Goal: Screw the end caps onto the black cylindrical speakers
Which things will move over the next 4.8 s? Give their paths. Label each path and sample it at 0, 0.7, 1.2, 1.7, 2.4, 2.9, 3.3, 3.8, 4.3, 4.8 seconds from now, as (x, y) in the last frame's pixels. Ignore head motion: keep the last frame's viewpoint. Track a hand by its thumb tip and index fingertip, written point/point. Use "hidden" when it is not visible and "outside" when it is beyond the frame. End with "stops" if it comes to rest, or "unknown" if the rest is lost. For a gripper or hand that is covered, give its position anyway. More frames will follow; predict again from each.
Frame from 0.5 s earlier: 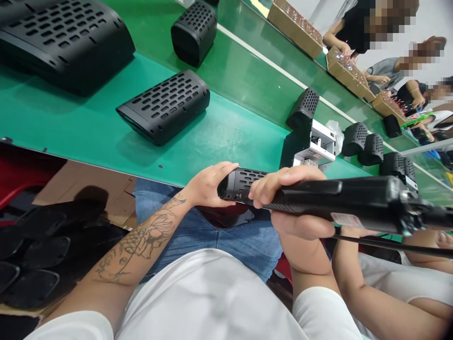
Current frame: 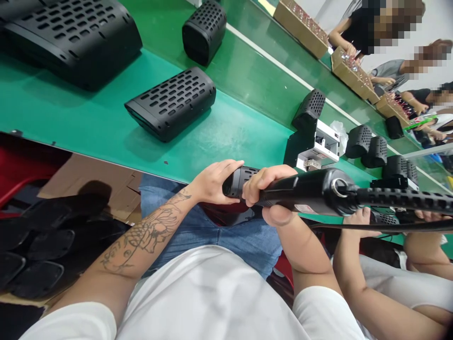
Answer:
black perforated speaker housing: (249, 182) (247, 181) (249, 186) (256, 185) (259, 181) (260, 181) (261, 182) (263, 184) (259, 184) (259, 185)
black corded electric screwdriver: (321, 196) (296, 193) (396, 163) (371, 163) (370, 200) (365, 202) (363, 199) (394, 173) (380, 171) (358, 201)
left hand: (240, 199)/(245, 162) (240, 197)/(243, 161) (238, 237)/(259, 228) (258, 203)/(276, 181) (252, 195)/(265, 167) (255, 195)/(265, 165) (254, 195)/(265, 166) (257, 200)/(268, 170) (237, 199)/(244, 159) (237, 198)/(244, 161)

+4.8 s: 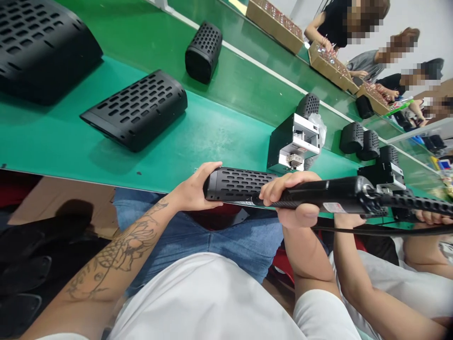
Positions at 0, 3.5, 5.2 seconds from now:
black perforated speaker housing: (241, 186) (232, 171) hidden
black corded electric screwdriver: (319, 195) (358, 180) (349, 176)
left hand: (220, 202)/(222, 164) (216, 188)/(206, 155) unknown
right hand: (315, 215)/(287, 191) (376, 191)/(320, 164) (347, 172)/(343, 165)

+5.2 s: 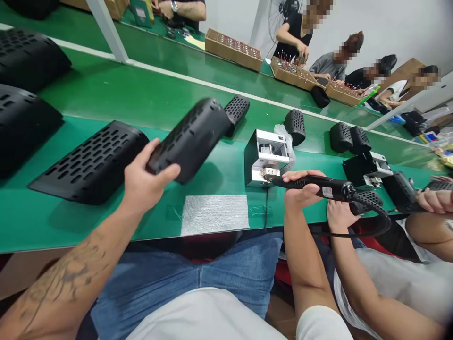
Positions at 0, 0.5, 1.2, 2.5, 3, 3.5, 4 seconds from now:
black corded electric screwdriver: (315, 186) (325, 200) (311, 173) (296, 232) (293, 232) (321, 189) (301, 166)
right hand: (311, 183)/(309, 174) (322, 198)/(317, 185) (315, 167)/(305, 162) (286, 246)/(273, 228) (277, 250)/(270, 231) (322, 187)/(299, 178) (302, 154)/(293, 158)

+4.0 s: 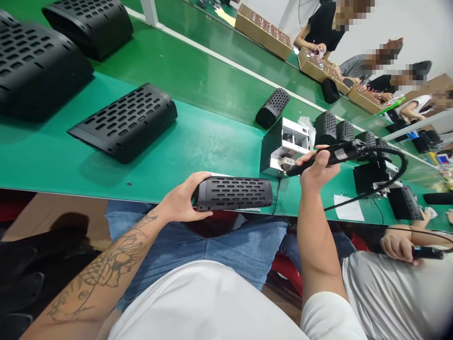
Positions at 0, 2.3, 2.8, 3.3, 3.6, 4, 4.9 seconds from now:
black corded electric screwdriver: (327, 158) hidden hidden (268, 287) (333, 271) (311, 221) (293, 209)

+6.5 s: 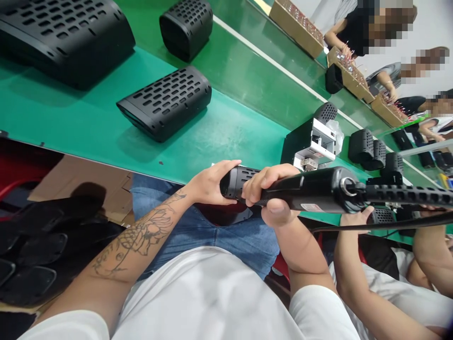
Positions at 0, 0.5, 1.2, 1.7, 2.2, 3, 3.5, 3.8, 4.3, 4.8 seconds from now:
black perforated speaker housing: (249, 182) (241, 180) (258, 180) (256, 178) (255, 179) (256, 180) (261, 179) (256, 181) (260, 181) (260, 181)
black corded electric screwdriver: (308, 192) (339, 173) (364, 157) (415, 212) (359, 196) (383, 190) (365, 161) (402, 197) (386, 229) (388, 245)
left hand: (235, 200)/(240, 163) (238, 198)/(237, 165) (256, 220)/(283, 224) (245, 194)/(257, 164) (245, 194)/(255, 164) (248, 195)/(258, 166) (237, 192)/(243, 159) (233, 196)/(236, 157) (250, 204)/(258, 199) (251, 205)/(261, 189)

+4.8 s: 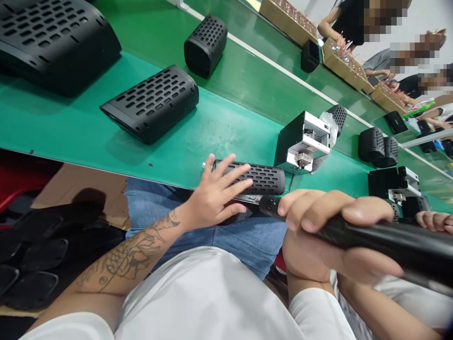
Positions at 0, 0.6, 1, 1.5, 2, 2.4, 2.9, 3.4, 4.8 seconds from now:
black corded electric screwdriver: (361, 238) (321, 188) (314, 189) (387, 167) (361, 158) (369, 170) (368, 171) stops
left hand: (241, 204)/(250, 187) (223, 196)/(223, 155) (223, 196)/(222, 156) (222, 194)/(221, 158) (222, 195)/(220, 158) (200, 170)/(199, 155) (201, 165)/(197, 170) stops
right hand: (371, 270)/(345, 218) (283, 196)/(284, 183) (274, 206)/(277, 190) (365, 159)/(349, 153) (361, 146)/(350, 148) (379, 158)/(368, 157) (374, 160)/(364, 159) (370, 157)/(361, 156) (370, 159)/(360, 158)

